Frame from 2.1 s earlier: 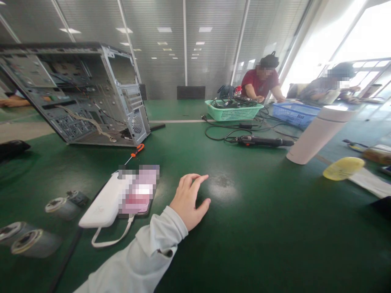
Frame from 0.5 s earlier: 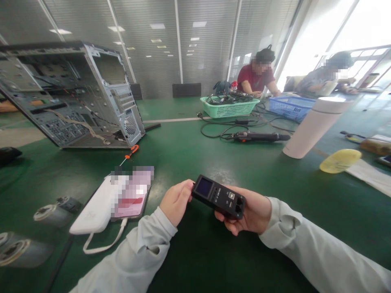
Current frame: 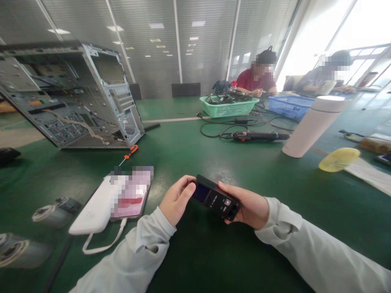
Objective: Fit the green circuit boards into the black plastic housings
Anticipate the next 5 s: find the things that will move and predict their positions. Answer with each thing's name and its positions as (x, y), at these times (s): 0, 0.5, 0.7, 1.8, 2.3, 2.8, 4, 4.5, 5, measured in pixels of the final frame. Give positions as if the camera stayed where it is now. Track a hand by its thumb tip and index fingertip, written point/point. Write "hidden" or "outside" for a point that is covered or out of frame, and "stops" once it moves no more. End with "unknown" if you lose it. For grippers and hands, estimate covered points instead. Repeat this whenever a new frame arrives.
black plastic housing: (215, 198) (216, 190) (218, 189) (222, 183) (225, 181) (221, 186) hidden hidden hidden
green circuit board with display: (208, 195) (215, 189) (215, 188) (200, 172) (190, 180) (186, 178) (185, 177) (187, 178) (196, 175)
left hand: (194, 181)/(200, 184) (203, 194)/(200, 185) (204, 195)/(199, 188) (194, 181)/(192, 172) (184, 180)/(194, 176) (179, 179)/(194, 177) (178, 178)/(193, 176) (182, 180)/(195, 177) (198, 184)/(192, 173)
right hand: (213, 183)/(211, 197) (219, 195)/(212, 183) (216, 196)/(216, 177) (217, 191)/(220, 159) (224, 177)/(226, 162) (220, 175)/(209, 191) unknown

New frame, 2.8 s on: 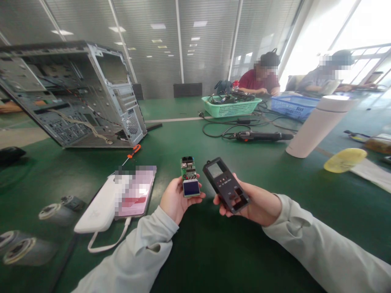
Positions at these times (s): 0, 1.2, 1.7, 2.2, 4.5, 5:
green circuit board with display: (190, 177) (188, 177) (191, 177) (200, 175) hidden hidden
left hand: (183, 178)/(198, 176) (182, 177)/(197, 176) (186, 180)/(199, 176) (203, 184)/(196, 172) (192, 190)/(202, 180) (192, 190)/(202, 181)

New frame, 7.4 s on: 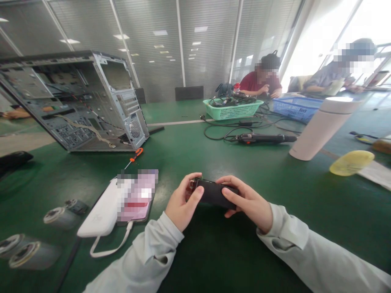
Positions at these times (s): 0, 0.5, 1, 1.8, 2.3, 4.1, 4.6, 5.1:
black plastic housing: (215, 194) (220, 189) (223, 191) (225, 196) (231, 185) hidden outside hidden
green circuit board with display: (214, 195) (217, 188) (219, 190) (217, 194) (206, 183) (191, 178) (195, 176) (201, 179)
left hand: (200, 186)/(201, 177) (209, 197)/(203, 184) (208, 195)/(205, 188) (218, 206)/(210, 182) (195, 185)/(199, 180) (184, 179)/(200, 178) (187, 178)/(201, 177) (207, 190)/(197, 179)
right hand: (219, 192)/(216, 185) (218, 197)/(220, 179) (220, 198)/(220, 180) (219, 200)/(218, 184) (222, 193)/(227, 161) unknown

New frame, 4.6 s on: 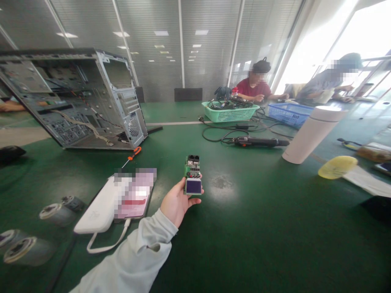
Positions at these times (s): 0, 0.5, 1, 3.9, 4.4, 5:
green circuit board with display: (193, 175) (199, 178) (208, 200) hidden hidden hidden
black plastic housing: hidden hidden hidden outside (336, 196) (290, 187)
left hand: (185, 178)/(199, 177) (205, 188)/(195, 178) (207, 208)/(209, 190) (197, 189)/(197, 176) (197, 190)/(198, 177) (198, 193)/(202, 182)

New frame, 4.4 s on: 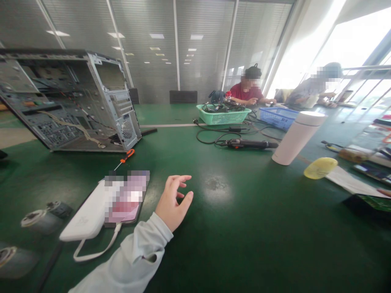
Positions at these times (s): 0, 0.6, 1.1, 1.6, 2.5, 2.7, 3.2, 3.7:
black plastic housing: (323, 197) (276, 188) (199, 191) (206, 194) (207, 190) (210, 188) (214, 192) (218, 193)
green circuit board with display: hidden (276, 186) (199, 190) (201, 189) (205, 190) (208, 188) (210, 191) (205, 193)
left hand: (189, 192)/(191, 179) (190, 195)/(195, 184) (182, 198)/(189, 180) (182, 182)/(190, 190) (192, 194)/(192, 182) (194, 193)/(194, 186) (195, 193)/(195, 186) (203, 202)/(199, 186)

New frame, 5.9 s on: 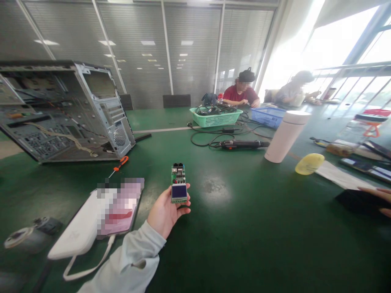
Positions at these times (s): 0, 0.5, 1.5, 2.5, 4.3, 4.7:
black plastic housing: (299, 195) (342, 202) (342, 202) (342, 202) hidden hidden
green circuit board with display: (179, 183) (183, 183) (198, 201) (219, 191) hidden hidden
left hand: (175, 185)/(189, 186) (182, 185)/(182, 185) (194, 209)/(192, 186) (189, 203)/(192, 188) (189, 202)/(193, 190) (187, 201)/(192, 189)

